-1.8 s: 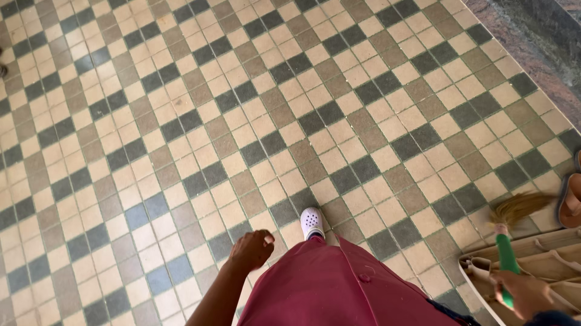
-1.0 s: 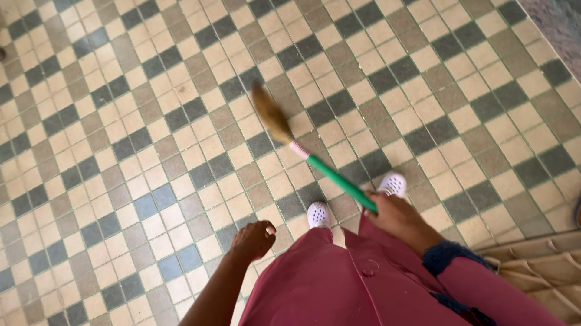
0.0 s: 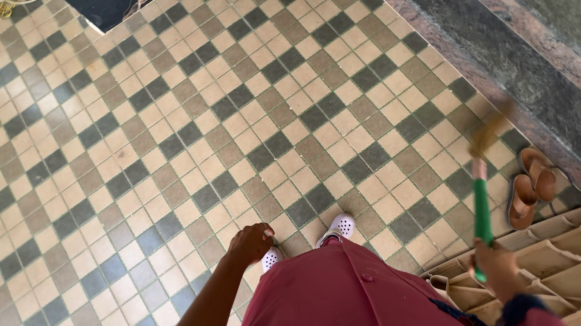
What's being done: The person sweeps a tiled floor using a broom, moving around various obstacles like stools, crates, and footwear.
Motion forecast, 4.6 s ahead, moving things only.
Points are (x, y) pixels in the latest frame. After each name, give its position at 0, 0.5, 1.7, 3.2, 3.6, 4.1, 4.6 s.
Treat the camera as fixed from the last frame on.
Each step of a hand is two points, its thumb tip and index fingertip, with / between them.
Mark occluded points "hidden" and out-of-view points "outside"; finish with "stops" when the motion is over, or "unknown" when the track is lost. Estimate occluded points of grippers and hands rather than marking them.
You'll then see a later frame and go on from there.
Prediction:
grass broom with green handle: (480, 185) (486, 183) (291, 107) (236, 24) (233, 13) outside outside
left hand: (269, 240)/(270, 236) (281, 238)/(282, 237) (247, 143)/(250, 145) (250, 95)/(253, 99) (251, 85)/(252, 91) (257, 51)/(260, 55) (248, 70)/(250, 75)
right hand: (469, 247)/(475, 232) (481, 221)/(482, 208) (386, 129)/(379, 107) (296, 19)/(289, 20) outside outside outside

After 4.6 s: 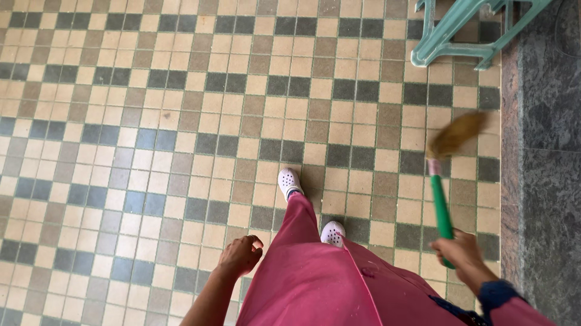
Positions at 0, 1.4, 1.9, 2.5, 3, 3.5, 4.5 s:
grass broom with green handle: (436, 180) (279, 65) (366, 42) outside outside outside outside
left hand: (257, 250)/(260, 247) (208, 157)/(213, 159) (194, 136)/(199, 138) (217, 72)/(221, 76) (221, 61)/(224, 66) (209, 57)/(212, 63) (143, 38)/(149, 44)
right hand: (432, 247)/(440, 240) (338, 115)/(347, 108) (378, 73)/(383, 71) (292, 8)/outside outside outside outside

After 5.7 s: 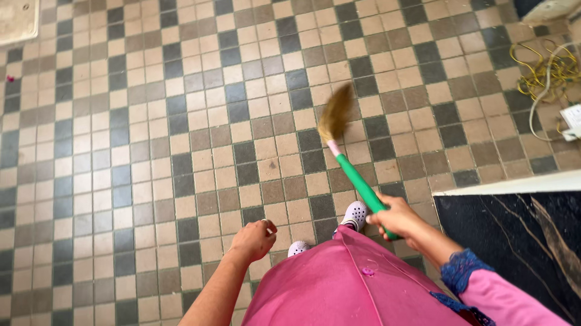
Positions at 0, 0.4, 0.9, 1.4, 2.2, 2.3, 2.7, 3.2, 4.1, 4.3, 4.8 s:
grass broom with green handle: (341, 159) (351, 109) (517, 138) (468, 127) (337, 41) (334, 33) outside (473, 65) outside outside outside
left hand: (271, 235)/(272, 230) (292, 223)/(292, 222) (333, 193)/(330, 192) (335, 178)/(333, 177) (309, 109)/(309, 112) (305, 102)/(305, 104) (298, 101)/(299, 106) (292, 109)/(292, 112) (349, 46)/(347, 52) (355, 44)/(352, 49) (371, 20)/(366, 28)
right hand: (370, 221)/(372, 191) (448, 159)/(438, 142) (499, 173)/(502, 177) (451, 167)/(456, 170) (397, 82)/(394, 75) (399, 74)/(397, 70) (448, 59)/(451, 60) (474, 73)/(476, 79) outside outside outside

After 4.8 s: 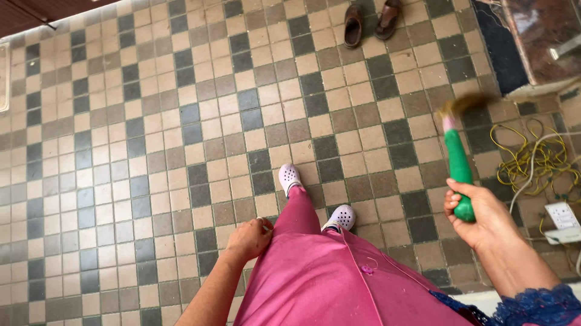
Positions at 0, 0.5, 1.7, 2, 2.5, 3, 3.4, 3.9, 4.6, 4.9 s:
grass broom with green handle: (451, 136) (364, 139) (251, 114) (212, 132) (85, 178) (83, 120) (91, 113) (16, 178) (11, 165) outside
left hand: (268, 232)/(270, 229) (259, 232)/(260, 228) (157, 256)/(163, 251) (169, 286)/(174, 282) (160, 279)/(166, 276) (121, 226)/(128, 224) (114, 205)/(120, 205) (98, 226)/(106, 226) (45, 264)/(54, 262) (27, 259)/(38, 257)
right hand: (450, 182)/(452, 183) (380, 196)/(382, 192) (265, 128)/(273, 130) (230, 154)/(240, 153) (129, 167)/(135, 164) (133, 79)/(147, 84) (128, 116)/(131, 112) (47, 159)/(58, 156) (40, 167)/(53, 156) (30, 193)/(42, 178)

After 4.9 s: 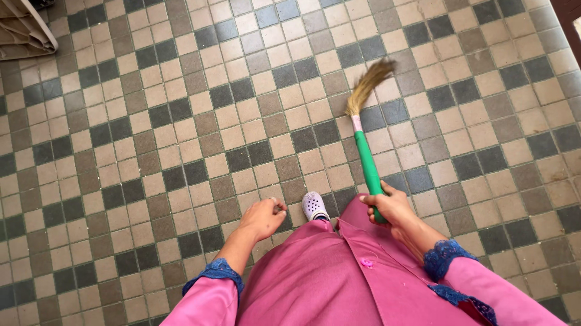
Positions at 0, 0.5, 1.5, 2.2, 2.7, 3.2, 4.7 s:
grass broom with green handle: (360, 137) (333, 91) outside (408, 19) outside outside outside
left hand: (283, 214)/(283, 209) (281, 190)/(282, 189) (284, 99)/(283, 101) (268, 82)/(267, 85) (228, 32)/(228, 38) (198, 31)/(201, 37) outside
right hand: (362, 200)/(376, 182) (360, 145)/(361, 135) (399, 43)/(405, 47) (396, 62)/(402, 60) outside outside outside

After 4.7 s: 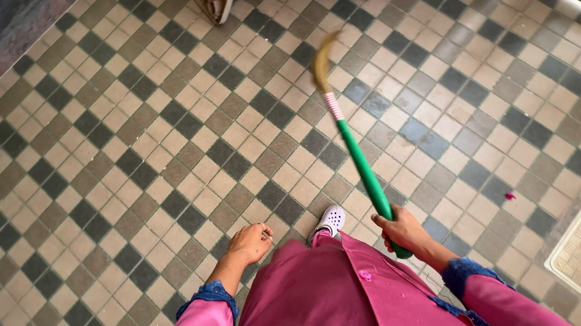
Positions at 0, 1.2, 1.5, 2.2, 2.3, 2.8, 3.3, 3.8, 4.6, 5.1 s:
grass broom with green handle: (342, 126) (335, 131) (374, 121) (131, 163) (114, 195) (122, 238) (171, 94) (298, 81) (143, 71) (1, 208)
left hand: (269, 239)/(270, 233) (202, 259)/(205, 254) (169, 270)/(172, 265) (126, 296)/(132, 290) (129, 300)/(135, 294) (117, 291)/(125, 286) (99, 241)/(105, 241) (89, 199)/(98, 198) (73, 186)/(81, 186) (5, 227)/(15, 226)
right hand: (372, 216)/(379, 218) (369, 171)/(380, 191) (378, 141)/(382, 145) (206, 195)/(219, 185) (195, 197)/(203, 187) (169, 190)/(169, 181) (218, 110)/(240, 122) (309, 89)/(305, 104) (196, 107)/(216, 110) (56, 154)/(59, 147)

